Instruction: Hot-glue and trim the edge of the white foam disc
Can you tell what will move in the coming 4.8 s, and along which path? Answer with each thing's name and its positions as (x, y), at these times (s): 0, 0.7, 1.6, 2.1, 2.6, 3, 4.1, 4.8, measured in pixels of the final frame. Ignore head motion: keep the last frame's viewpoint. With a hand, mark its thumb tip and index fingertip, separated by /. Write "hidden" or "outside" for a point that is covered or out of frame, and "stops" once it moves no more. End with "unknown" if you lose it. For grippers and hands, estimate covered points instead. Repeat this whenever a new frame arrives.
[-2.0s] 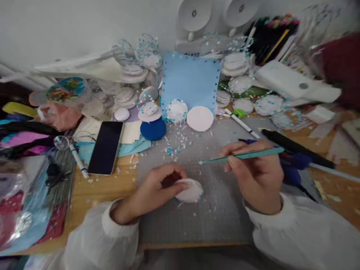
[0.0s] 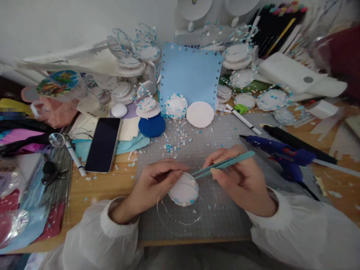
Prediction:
teal tweezers: (224, 164) (217, 159) (213, 158) (235, 143) (240, 142) (234, 145) (208, 168) (223, 160)
left hand: (183, 171)/(191, 172) (181, 174)/(192, 170) (182, 174)/(193, 172) (181, 171)/(186, 169) (182, 174)/(187, 172) (179, 172)/(187, 169) (180, 175)/(175, 174) (175, 171)/(171, 176)
right hand: (213, 170)/(218, 168) (211, 163)/(211, 161) (206, 162)/(207, 160) (225, 147)/(228, 143) (228, 144)/(234, 140) (221, 149)/(227, 144) (204, 174)/(204, 166) (213, 163)/(213, 158)

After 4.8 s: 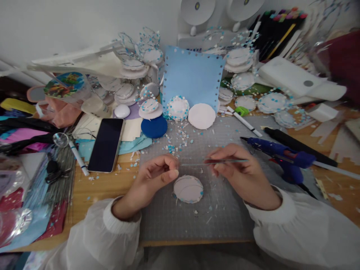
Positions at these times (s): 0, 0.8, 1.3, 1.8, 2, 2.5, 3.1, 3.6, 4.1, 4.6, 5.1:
white foam disc with wire loops: (188, 189) (187, 189) (200, 166) (200, 170) (195, 173) (191, 184) (184, 173) (180, 166) (190, 180) (191, 181) (193, 184)
teal tweezers: (225, 160) (215, 178) (232, 153) (239, 147) (228, 150) (219, 156) (230, 145) (244, 191) (222, 216) (220, 214) (228, 223)
left hand: (178, 171)/(173, 176) (162, 151)/(161, 178) (169, 156)/(172, 165) (182, 170)/(190, 162) (181, 174)/(186, 166) (179, 180)/(195, 164) (185, 190)/(181, 160) (187, 187)/(175, 157) (193, 207)/(191, 166) (192, 209)/(190, 160) (193, 215)/(193, 163)
right hand: (215, 164)/(215, 159) (207, 192)/(204, 187) (243, 156)/(239, 151) (245, 149)/(241, 149) (236, 153)/(234, 148) (229, 158)/(225, 152) (242, 139)/(244, 145) (219, 184)/(210, 186) (203, 199)/(195, 196) (204, 204)/(193, 195) (209, 205)/(195, 202)

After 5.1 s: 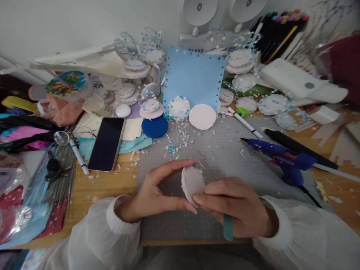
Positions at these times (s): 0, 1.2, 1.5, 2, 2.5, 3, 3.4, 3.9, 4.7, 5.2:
teal tweezers: (228, 224) (252, 206) (242, 169) (232, 158) (233, 164) (235, 171) (231, 165) (229, 163) stops
left hand: (192, 215)/(193, 163) (186, 209)/(186, 158) (187, 209)/(184, 159) (189, 210)/(188, 157) (188, 208)/(195, 185) (190, 213)/(197, 187) (190, 216)/(197, 185) (189, 220)/(197, 164) (189, 210)/(193, 162) (189, 206)/(192, 169)
right hand: (209, 205)/(195, 202) (227, 183)/(230, 181) (216, 161)/(215, 162) (210, 163)/(207, 155) (212, 176)/(206, 155) (215, 189)/(205, 163) (215, 180)/(205, 160) (212, 175)/(204, 165) (206, 168)/(214, 179) (205, 168)/(210, 178)

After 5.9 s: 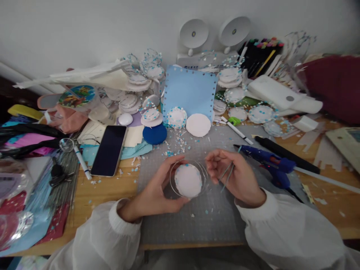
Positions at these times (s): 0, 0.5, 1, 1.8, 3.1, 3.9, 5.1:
white foam disc with wire loops: (188, 181) (186, 180) (187, 173) (190, 184) stops
teal tweezers: (230, 156) (224, 160) (218, 152) (217, 155) (203, 155) (219, 177) (212, 176)
left hand: (188, 204)/(184, 158) (190, 203)/(182, 156) (189, 194)/(180, 154) (191, 206)/(185, 169) (164, 170)/(172, 160) (172, 171)/(176, 165) (178, 178)/(181, 175)
right hand: (220, 151)/(209, 160) (224, 144)/(224, 159) (223, 147)/(221, 152) (204, 152)/(207, 151) (198, 154)/(195, 152) (206, 178)/(203, 173) (205, 177)/(203, 175)

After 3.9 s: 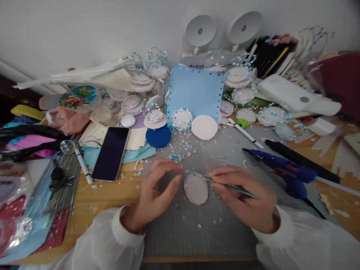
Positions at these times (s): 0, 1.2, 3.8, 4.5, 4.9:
white foam disc with wire loops: (196, 188) (196, 188) (196, 188) (195, 186) (236, 218)
teal tweezers: (231, 187) (223, 186) (161, 193) (162, 199) (162, 201)
left hand: (178, 178)/(182, 172) (184, 185)/(188, 183) (166, 170)/(166, 186) (169, 172)/(167, 189) (171, 174)/(168, 191)

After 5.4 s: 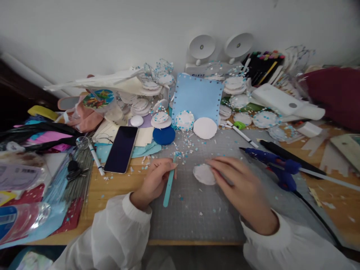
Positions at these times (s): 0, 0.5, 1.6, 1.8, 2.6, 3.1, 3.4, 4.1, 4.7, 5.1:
white foam disc with wire loops: (204, 174) (204, 166) (195, 167) stops
teal tweezers: (169, 186) (169, 185) (167, 188) (166, 188) (172, 192) (175, 195) stops
blue hot glue gun: (275, 162) (275, 162) (275, 162) (277, 163) (228, 154) (224, 153) (221, 153) (221, 154) (223, 155) (274, 149)
left hand: (176, 164)/(174, 178) (176, 165)/(174, 179) (177, 168)/(172, 180) (177, 169)/(172, 181) (183, 177)/(173, 191) (187, 182)/(168, 190) (187, 182)/(168, 189) (188, 182)/(169, 189) (187, 181)/(169, 190) (185, 180)/(173, 191)

